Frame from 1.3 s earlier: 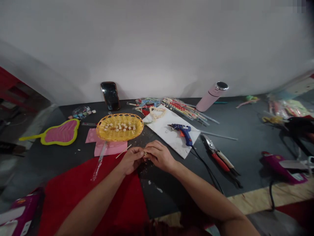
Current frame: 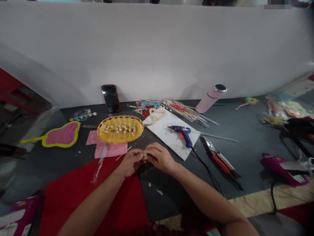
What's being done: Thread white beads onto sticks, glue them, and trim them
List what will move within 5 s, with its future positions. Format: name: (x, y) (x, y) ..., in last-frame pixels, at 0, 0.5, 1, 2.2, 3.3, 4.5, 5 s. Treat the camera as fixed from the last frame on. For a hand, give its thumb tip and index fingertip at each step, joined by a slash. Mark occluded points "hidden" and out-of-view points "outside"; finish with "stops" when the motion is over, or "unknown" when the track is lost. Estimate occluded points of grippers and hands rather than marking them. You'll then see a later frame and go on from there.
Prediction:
right hand: (146, 157)/(143, 154) (146, 158)/(143, 153) (146, 158)/(143, 153) (145, 159)/(143, 152) (151, 149)/(150, 150) (145, 158)/(144, 152) (147, 157)/(145, 155)

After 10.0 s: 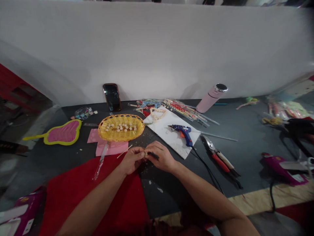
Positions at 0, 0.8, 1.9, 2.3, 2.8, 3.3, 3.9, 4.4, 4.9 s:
small white bead piece on a short stick: (146, 153) (124, 132) hidden hidden hidden hidden hidden hidden hidden
left hand: (145, 154)/(144, 155) (124, 133)/(125, 131) (118, 121)/(123, 119) (137, 151)/(139, 147) (151, 161)/(154, 158) (144, 161)/(146, 158) (149, 154)/(151, 154) (157, 152)/(155, 154) (152, 148)/(150, 154)
right hand: (147, 155)/(145, 153) (150, 152)/(145, 148) (150, 151)/(144, 150) (158, 141)/(153, 138) (166, 158)/(163, 156) (159, 162)/(159, 160) (163, 148)/(158, 146) (163, 154)/(160, 148) (164, 150)/(162, 151)

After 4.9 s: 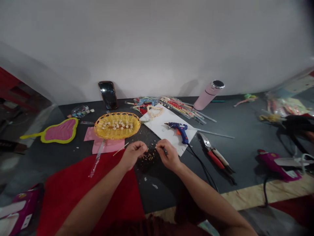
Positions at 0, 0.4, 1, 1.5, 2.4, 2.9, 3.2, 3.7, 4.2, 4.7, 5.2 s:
blue hot glue gun: (180, 128) (180, 128) (180, 128) (180, 128) (180, 128) (180, 128) (180, 127) (184, 128) (171, 137) (162, 143) (162, 143)
small white bead: (147, 149) (153, 149) (150, 150) (148, 151) (149, 152) (141, 145) (141, 143) stops
left hand: (146, 145)/(145, 151) (151, 151)/(153, 151) (150, 151)/(152, 152) (149, 151)/(151, 150) (149, 152)/(149, 152) (140, 145)/(139, 144) (140, 144)/(140, 143) stops
right hand: (159, 148)/(157, 148) (156, 149)/(153, 150) (153, 154)/(149, 149) (157, 149)/(155, 147) (153, 155)/(149, 150) (183, 135)/(186, 132) (182, 134)/(184, 133) (187, 133)/(183, 132) (170, 148)/(165, 146) (163, 152)/(159, 152) (163, 152)/(159, 153)

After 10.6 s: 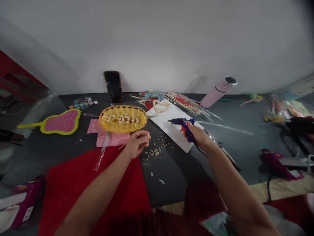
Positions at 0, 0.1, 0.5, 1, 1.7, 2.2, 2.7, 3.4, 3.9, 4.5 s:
left hand: (149, 138)/(148, 134) (149, 137)/(148, 133) (149, 137)/(148, 134) (149, 138)/(148, 134) (151, 139)/(149, 136) (153, 141)/(152, 139) stops
right hand: (188, 122)/(184, 131) (186, 123)/(187, 132) (167, 139)/(166, 139) (148, 153)/(148, 152) (158, 136)/(155, 136) (158, 139)/(157, 138) (157, 140)/(156, 142) stops

